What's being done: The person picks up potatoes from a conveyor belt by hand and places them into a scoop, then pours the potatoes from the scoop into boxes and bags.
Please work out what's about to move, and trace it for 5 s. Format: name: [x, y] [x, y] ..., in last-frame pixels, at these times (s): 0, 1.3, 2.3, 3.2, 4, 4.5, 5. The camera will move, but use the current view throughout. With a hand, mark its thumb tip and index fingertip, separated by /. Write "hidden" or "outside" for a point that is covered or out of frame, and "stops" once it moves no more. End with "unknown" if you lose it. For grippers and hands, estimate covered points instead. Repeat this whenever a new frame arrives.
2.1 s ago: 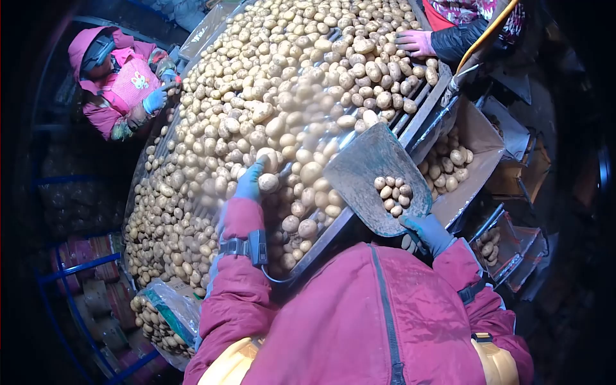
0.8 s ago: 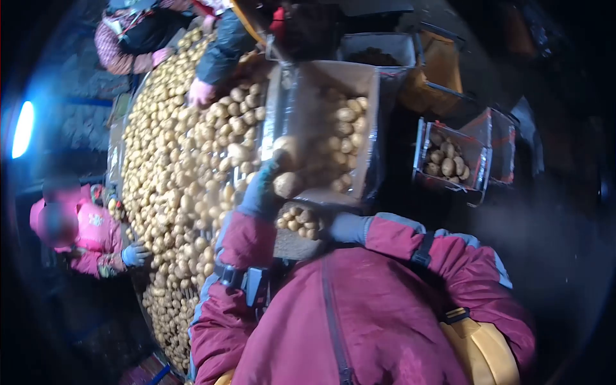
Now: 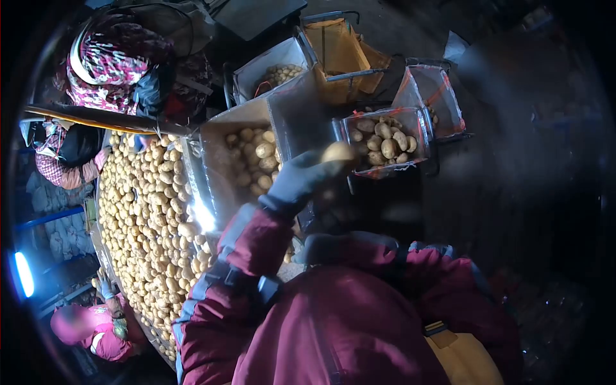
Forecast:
worn green scoop: [294, 258] [200, 252] [198, 256] [205, 262] [252, 266] [260, 260] [201, 249]
bunch of small potatoes: [290, 253] [213, 256] [210, 260] [218, 264] [254, 257] [261, 254] [216, 253]
oval pale potato: hidden hidden hidden [165, 301] [213, 240] hidden hidden
left hand: [335, 165]/[332, 158] [195, 330]/[190, 338] [153, 270]/[147, 270] [161, 310]/[157, 293] [204, 245]/[212, 217] [239, 202]/[249, 183] [177, 310]/[176, 303]
right hand: [300, 265]/[301, 263] [230, 266]/[243, 268] [226, 274]/[235, 276] [237, 278]/[248, 280] [262, 261]/[254, 258] [271, 262]/[262, 253] [230, 261]/[249, 270]

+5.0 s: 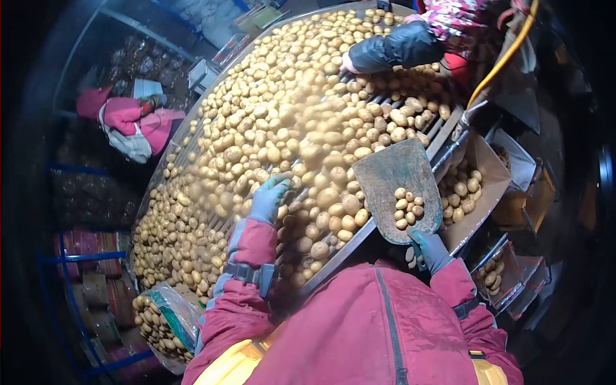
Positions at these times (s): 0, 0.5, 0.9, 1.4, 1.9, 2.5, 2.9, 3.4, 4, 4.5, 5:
worn green scoop: [399, 189] [397, 187] [396, 197] [404, 225] [428, 233] [455, 266] [448, 270] [433, 265] [403, 195] [349, 177] [322, 185]
bunch of small potatoes: [407, 208] [406, 207] [404, 216] [416, 235] [433, 252] [455, 275] [448, 277] [435, 269] [413, 212] [359, 191] [334, 197]
cut brownish potato: hidden [315, 149] [338, 159] [439, 202] [478, 235] [510, 276] [521, 297] hidden hidden hidden hidden
left hand: [289, 180]/[292, 174] [320, 154]/[312, 137] [344, 166]/[343, 155] [440, 218]/[442, 194] [474, 249]/[479, 226] [503, 287]/[512, 271] [515, 307]/[524, 291] [528, 288]/[538, 273] [244, 226]/[226, 219] [235, 235]/[221, 231] [208, 272]/[198, 276]
right hand: [412, 228]/[409, 248] [410, 228]/[409, 251] [409, 236]/[409, 259] [423, 233]/[410, 229] [431, 265]/[427, 252] [450, 290]/[443, 287] [436, 299]/[431, 297] [426, 289]/[425, 283] [414, 236]/[413, 251] [369, 212]/[372, 220] [345, 215]/[348, 223]

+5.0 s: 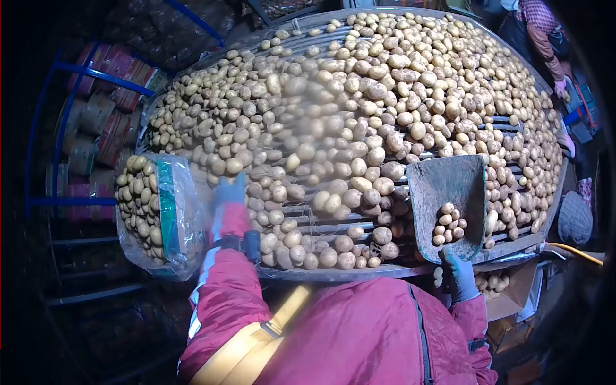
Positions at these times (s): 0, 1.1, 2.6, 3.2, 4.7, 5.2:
worn green scoop: [448, 205] [459, 212] [469, 199] [476, 210] [506, 216] [496, 222]
bunch of small potatoes: [449, 224] [458, 230] [467, 219] [471, 227] [498, 231] [490, 240]
left hand: [246, 180]/[229, 175] [355, 213]/[348, 171] [408, 166]/[413, 144] [381, 89]/[368, 59] [468, 157]/[471, 129] [434, 113]/[431, 101]
right hand: [447, 249]/[439, 254] [454, 256]/[446, 259] [462, 244]/[454, 251] [468, 250]/[460, 256] [492, 255]/[481, 263] [481, 262]/[472, 271]

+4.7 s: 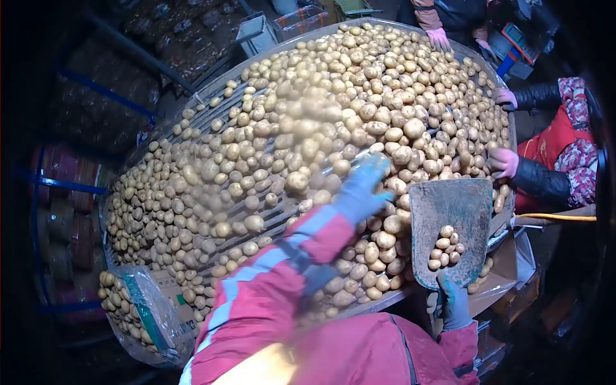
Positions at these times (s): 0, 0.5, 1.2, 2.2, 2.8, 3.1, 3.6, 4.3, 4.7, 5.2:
worn green scoop: [450, 229] [442, 238] [456, 259] [462, 278] [476, 295] [496, 323] outside [499, 307] [485, 279] [471, 276]
bunch of small potatoes: [446, 248] [441, 257] [453, 277] [458, 295] [469, 310] [486, 333] outside [485, 320] [472, 298] [459, 297]
pair of round potatoes: hidden hidden hidden hidden [440, 192] [460, 280] hidden hidden hidden hidden
left hand: [387, 189]/[382, 157] [340, 153]/[334, 141] [370, 156]/[365, 145] [435, 116]/[427, 111] [451, 170]/[457, 183] [474, 272]/[472, 262] [500, 330]/[498, 328] [355, 208]/[342, 188] [404, 234]/[396, 198] [387, 195]/[384, 177]
right hand: [445, 275]/[436, 285] [436, 284]/[429, 294] [446, 301]/[438, 315] [450, 317]/[442, 324] [458, 333]/[448, 335] [472, 350]/[461, 351] outside [478, 335]/[466, 340] [466, 315]/[455, 323] [455, 313]/[444, 324]

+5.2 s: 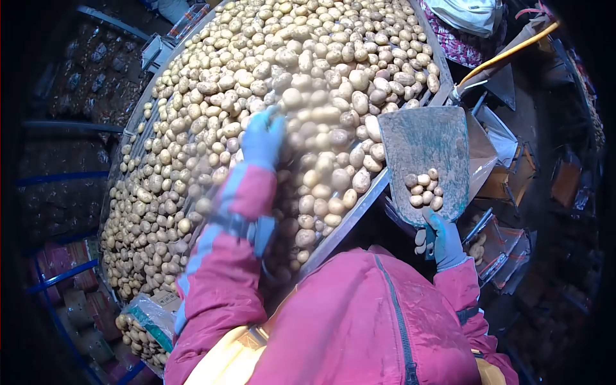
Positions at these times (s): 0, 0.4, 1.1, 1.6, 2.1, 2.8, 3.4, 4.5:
worn green scoop: [425, 162] [413, 154] [387, 153] [396, 156] [435, 160] [393, 147] [373, 158] [346, 173]
bunch of small potatoes: [424, 190] [416, 182] [396, 180] [404, 184] [436, 188] [397, 176] [378, 187] [355, 201]
oblong pale potato: hidden [298, 142] [264, 242] [301, 252] hidden hidden hidden hidden
left hand: [287, 121]/[278, 107] [303, 149]/[303, 134] [284, 253]/[284, 242] [305, 224]/[309, 211] [232, 211]/[221, 201] [311, 176]/[301, 158] [259, 207]/[237, 194] [279, 201]/[267, 192]
right hand: [428, 210]/[423, 227] [422, 202]/[418, 225] [405, 199]/[405, 210] [413, 203]/[411, 214] [440, 205]/[435, 224] [406, 198]/[401, 213] [387, 208]/[386, 217] [363, 223]/[364, 231]

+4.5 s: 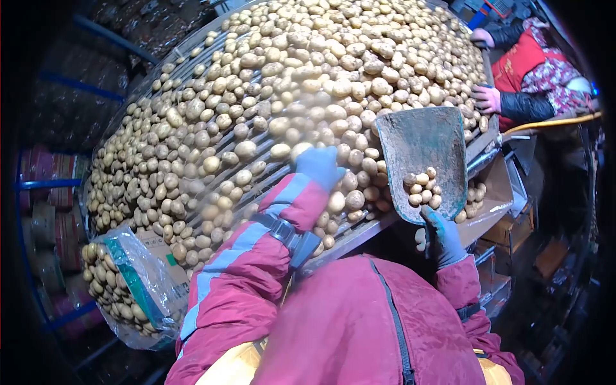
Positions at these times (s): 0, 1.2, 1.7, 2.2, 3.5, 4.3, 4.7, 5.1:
worn green scoop: [424, 162] [436, 259] [452, 280] [447, 217] [366, 128] [357, 126] [333, 138] [318, 145]
bunch of small potatoes: [423, 189] [433, 277] [448, 290] [447, 240] [376, 158] [364, 156] [344, 166] [329, 173]
yellow potato: [302, 152] [476, 241] hidden hidden hidden hidden hidden hidden
left hand: [342, 168]/[331, 156] [480, 246]/[479, 232] [514, 286]/[519, 269] [218, 220]/[201, 214] [286, 185]/[269, 179] [182, 165]/[174, 163] [236, 182]/[216, 166] [257, 200]/[237, 182]
right hand: [426, 209]/[421, 217] [431, 291]/[422, 297] [442, 304]/[432, 306] [448, 257]/[442, 272] [391, 175]/[385, 187] [378, 173]/[374, 184] [363, 183]/[359, 188] [347, 191]/[343, 194]

